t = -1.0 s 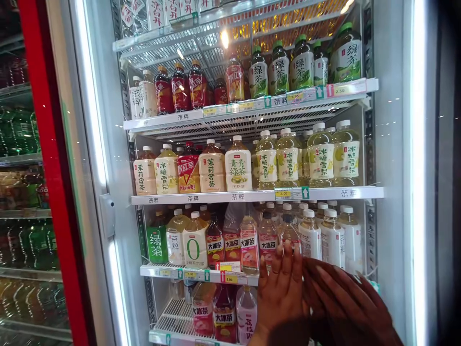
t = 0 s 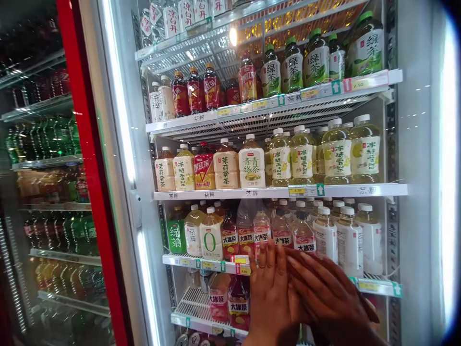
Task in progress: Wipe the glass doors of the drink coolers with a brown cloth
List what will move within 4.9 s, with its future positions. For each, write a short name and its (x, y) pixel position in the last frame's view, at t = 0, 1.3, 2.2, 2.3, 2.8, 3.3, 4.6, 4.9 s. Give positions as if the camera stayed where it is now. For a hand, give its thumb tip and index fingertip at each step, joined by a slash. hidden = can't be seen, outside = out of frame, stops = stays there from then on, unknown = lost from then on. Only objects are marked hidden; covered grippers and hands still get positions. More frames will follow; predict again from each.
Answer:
brown cloth: (288, 264) (259, 259) (264, 259) (267, 257) (271, 263) (262, 259) (267, 268) (247, 261)
left hand: (279, 282)/(280, 249) (258, 296)/(249, 257) (294, 309)/(267, 265) (295, 301)/(273, 260) (290, 315)/(278, 272) (264, 291)/(266, 264) (279, 310)/(265, 267) (260, 297)/(249, 258)
right hand: (305, 285)/(288, 276) (269, 274)/(257, 258) (282, 300)/(274, 271) (287, 297)/(276, 269) (287, 271)/(275, 257) (282, 269)/(273, 253) (281, 270)/(273, 257) (282, 271)/(273, 258)

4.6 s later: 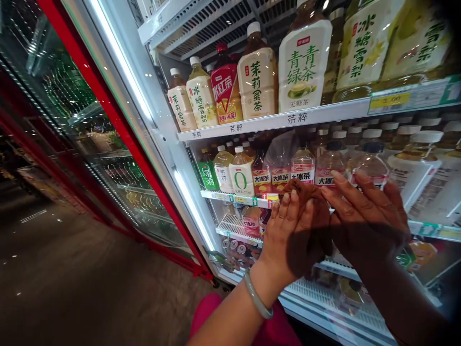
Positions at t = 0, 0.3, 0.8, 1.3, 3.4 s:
brown cloth: (310, 204) (285, 195) (302, 203) (292, 201) (281, 216)
left hand: (317, 239)/(311, 202) (297, 227)/(290, 192) (290, 224)/(301, 203) (282, 223)/(294, 204) (292, 254)/(279, 215)
right hand: (331, 206)/(326, 192) (333, 207)/(325, 193) (331, 209)/(323, 192) (329, 210)/(323, 193) (283, 237)/(283, 224)

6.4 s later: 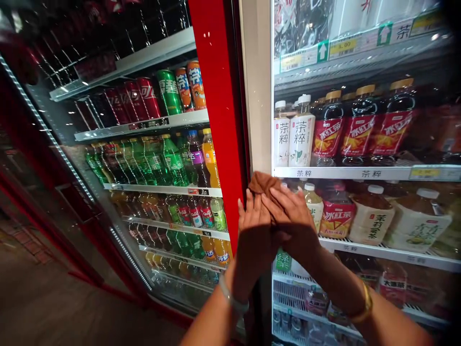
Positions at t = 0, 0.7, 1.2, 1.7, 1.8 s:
brown cloth: (265, 190) (266, 198) (237, 195) (210, 173) (210, 176)
left hand: (286, 232)/(268, 201) (283, 243)/(273, 213) (237, 219)/(237, 207) (207, 214)/(207, 181) (209, 217)/(206, 186)
right hand: (275, 221)/(266, 200) (273, 234)/(267, 211) (233, 225)/(227, 210) (215, 201)/(201, 182) (213, 207)/(201, 188)

